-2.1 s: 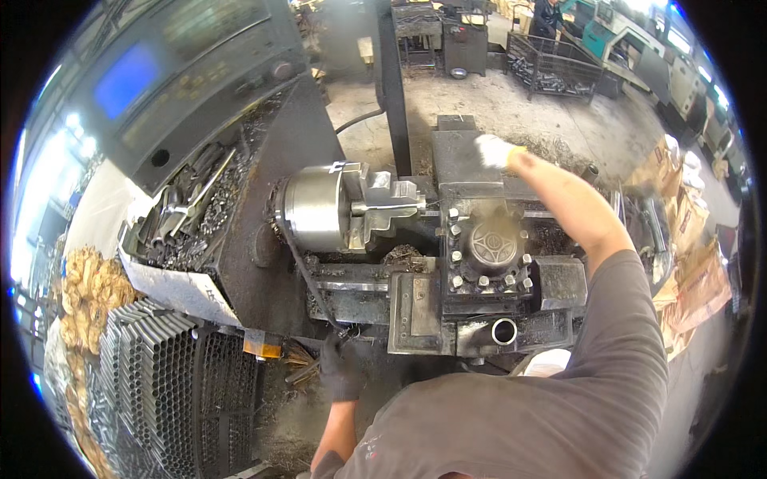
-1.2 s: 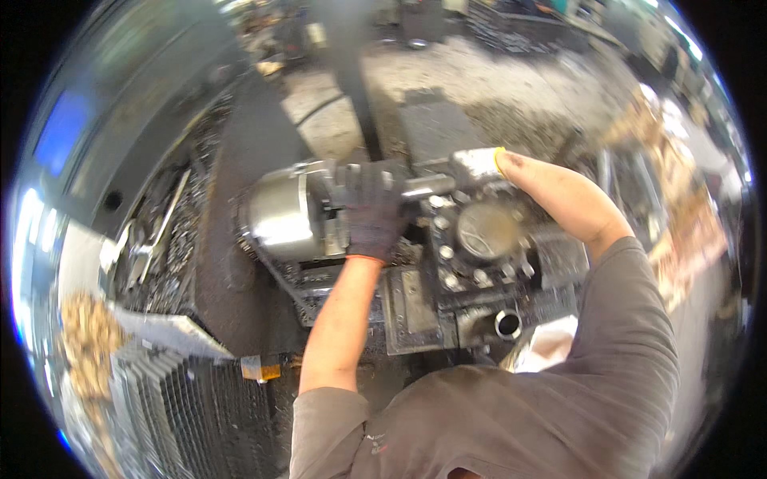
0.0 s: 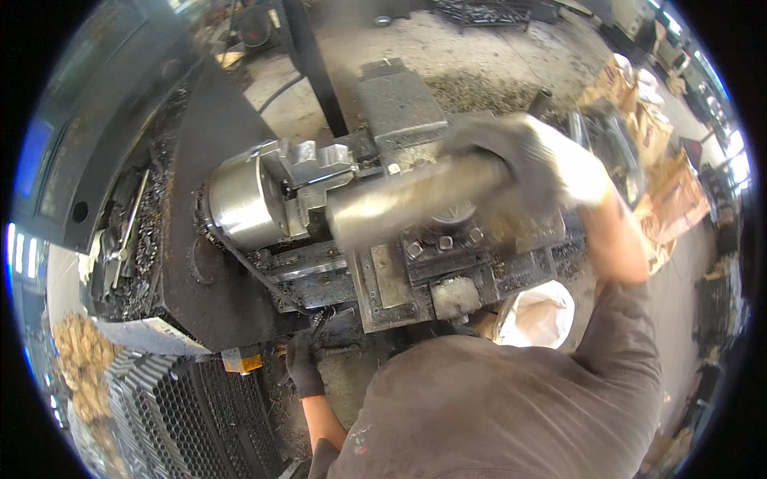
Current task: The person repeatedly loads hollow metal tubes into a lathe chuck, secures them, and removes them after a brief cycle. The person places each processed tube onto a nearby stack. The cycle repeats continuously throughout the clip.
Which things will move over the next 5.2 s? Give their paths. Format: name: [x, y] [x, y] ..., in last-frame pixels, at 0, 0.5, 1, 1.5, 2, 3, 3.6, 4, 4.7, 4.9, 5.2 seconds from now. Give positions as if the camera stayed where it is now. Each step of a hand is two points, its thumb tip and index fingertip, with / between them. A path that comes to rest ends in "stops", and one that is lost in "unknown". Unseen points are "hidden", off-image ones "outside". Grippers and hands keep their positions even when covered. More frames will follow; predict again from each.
hollow metal tube: [417, 196] [372, 166] [321, 180] [321, 180] hidden hidden hidden hidden hidden hidden hidden
left hand: [305, 341]/[300, 334] [241, 379]/[251, 371] [240, 379]/[242, 380] [158, 129]/[132, 107] [351, 393]/[342, 389] [369, 477]/[375, 476] [378, 473]/[388, 468] outside outside outside outside
right hand: [474, 190]/[447, 154] [402, 166]/[395, 153] [413, 156]/[390, 122] [491, 278]/[477, 261] [374, 385]/[356, 383] outside [151, 461]/[149, 453] [149, 452]/[148, 447] outside outside outside

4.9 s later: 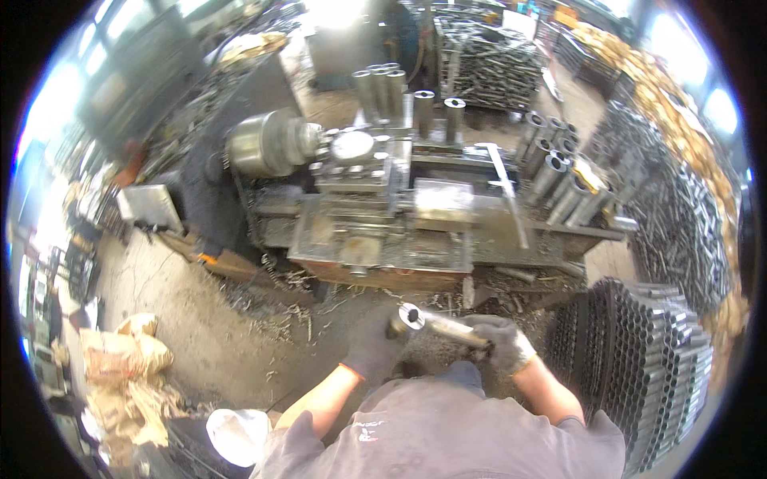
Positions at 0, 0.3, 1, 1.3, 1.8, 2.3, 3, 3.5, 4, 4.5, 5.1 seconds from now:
hollow metal tube: [405, 320] [285, 226] [303, 205] [303, 205] [303, 205] [303, 205] [303, 205] [303, 205] [303, 205] [349, 130] [363, 157]
hollow metal tube: [457, 332] [467, 188] [374, 106] [366, 99] stops
hollow metal tube: hidden hidden [324, 138] [324, 138] [324, 138] [324, 138] [324, 138] [353, 139] [385, 143] hidden hidden
left hand: [405, 332]/[401, 312] [310, 235]/[302, 228] [301, 256]/[298, 248] [213, 280]/[220, 283] [210, 282]/[220, 283] [251, 287]/[253, 288] [266, 222]/[260, 213] [338, 140]/[336, 126] [316, 219]/[309, 197] [290, 168]/[283, 153] [199, 284]/[212, 288]
right hand: [477, 329]/[466, 321] [470, 193]/[470, 178] [372, 113]/[383, 103] [351, 144]/[365, 139] [338, 146]/[343, 149] [377, 124]/[382, 122] [344, 148]/[356, 146] [371, 154]/[365, 155] [399, 129]/[397, 119] [365, 124]/[364, 116] [378, 158]/[382, 153]

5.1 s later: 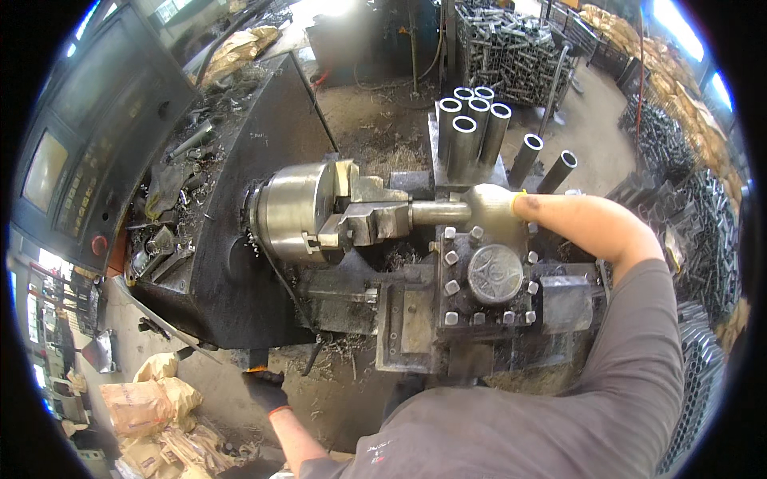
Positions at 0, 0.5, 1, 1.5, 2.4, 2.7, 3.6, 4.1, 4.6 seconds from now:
hollow metal tube: [441, 213] [385, 206] [390, 224] [402, 274] hidden hidden hidden hidden hidden
hollow metal tube: hidden hidden [524, 174] [606, 387] outside outside outside stops
left hand: [240, 373]/[258, 377] [241, 371]/[254, 378] [172, 310]/[149, 301] [273, 329]/[255, 292] outside outside outside outside outside
right hand: [471, 223]/[471, 214] [410, 217]/[394, 187] [527, 196]/[530, 179] [574, 386]/[568, 388] outside outside unknown

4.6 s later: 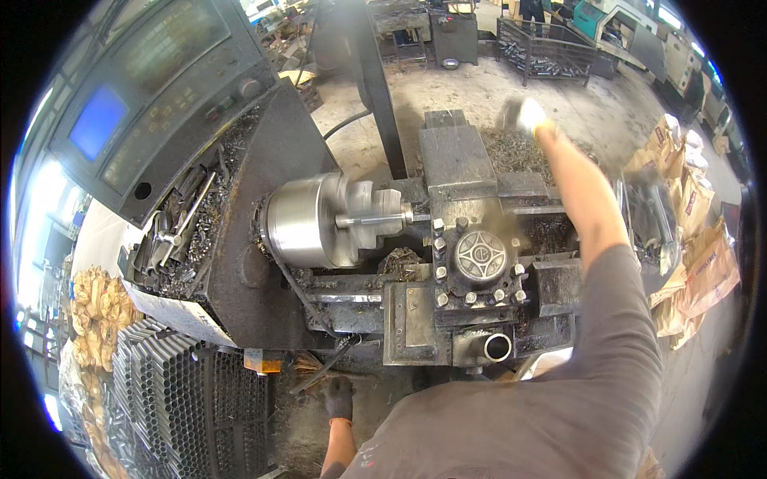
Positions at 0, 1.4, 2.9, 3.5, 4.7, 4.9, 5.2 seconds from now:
hollow metal tube: [379, 217] [593, 370] hidden hidden hidden hidden hidden
hollow metal tube: [487, 350] [487, 350] [378, 215] [372, 219] hidden hidden hidden
left hand: [346, 381]/[347, 380] [398, 217]/[402, 187] [261, 372]/[270, 373] [229, 169]/[202, 142] outside outside outside
right hand: [507, 107]/[517, 109] [580, 369]/[580, 372] [409, 213]/[396, 197] [556, 285]/[543, 262] [264, 458]/[263, 455] [225, 457]/[225, 456] [194, 432]/[195, 429]

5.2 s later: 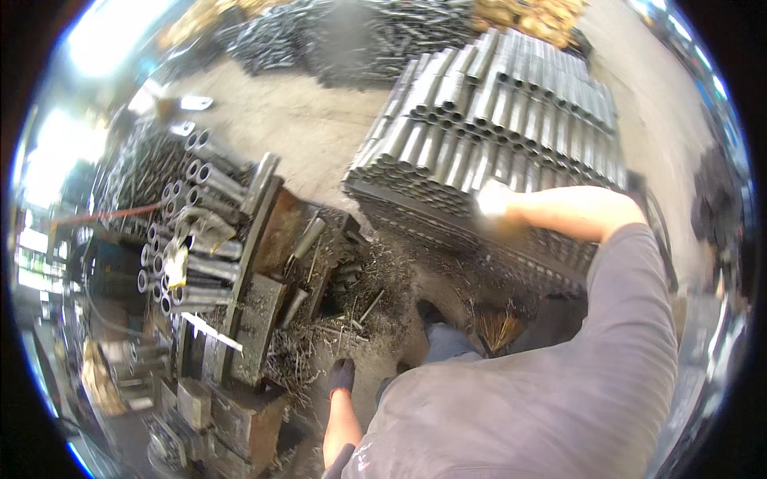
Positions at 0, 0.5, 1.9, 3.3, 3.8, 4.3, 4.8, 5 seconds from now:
hollow metal tube: hidden hidden [165, 439] [164, 432] [173, 412] [164, 418] stops
hollow metal tube: hidden [447, 195] [216, 465] [218, 462] [218, 462] [217, 468] [211, 476] outside
hollow metal tube: hidden [432, 177] [222, 457] [211, 471] stops
left hand: [352, 360]/[352, 363] [404, 314]/[412, 311] [217, 458]/[207, 457] outside/[324, 478] outside [231, 469]/[219, 467] [223, 469]/[218, 466] [214, 474]/[212, 471]
right hand: [485, 213]/[489, 214] [457, 203]/[454, 195] [229, 457]/[218, 447] [176, 425]/[172, 414] [184, 381]/[182, 377] [175, 371]/[171, 364] [162, 415]/[163, 417] [167, 414]/[167, 413]

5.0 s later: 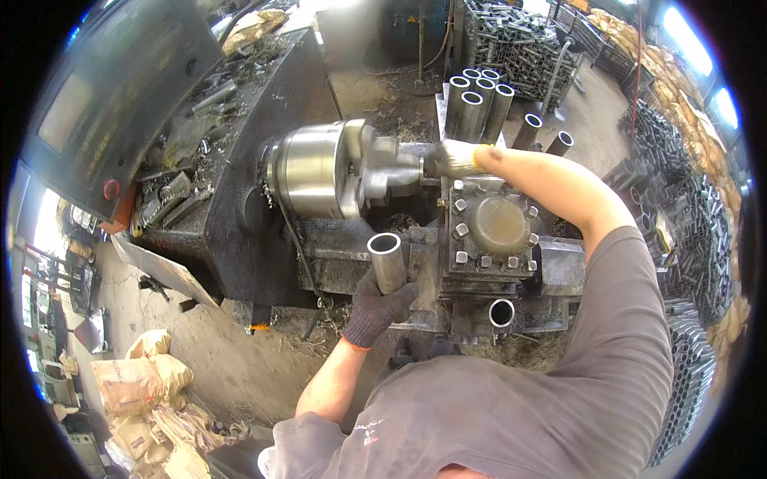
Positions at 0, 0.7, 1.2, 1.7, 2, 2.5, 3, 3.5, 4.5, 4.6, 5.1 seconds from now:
hollow metal tube: [483, 180] [483, 180] [483, 180] [483, 180] [483, 180] [575, 144] [498, 359] [381, 420] outside stops
hollow metal tube: [388, 263] [392, 131] [452, 173] [422, 172] [417, 174] [417, 174] [417, 174] hidden hidden hidden hidden
left hand: [415, 290]/[406, 278] [410, 127]/[418, 125] [354, 275]/[358, 269] [237, 339]/[253, 346] [242, 333]/[253, 337] [157, 176]/[126, 162] [410, 370]/[406, 320] [376, 466]/[373, 467] outside outside outside
right hand: [437, 165]/[426, 159] [450, 171]/[439, 141] [482, 187]/[485, 178] [436, 182]/[428, 167] [450, 175]/[431, 159] [564, 148]/[570, 139] [476, 382]/[469, 372] [391, 434]/[377, 414] outside outside outside

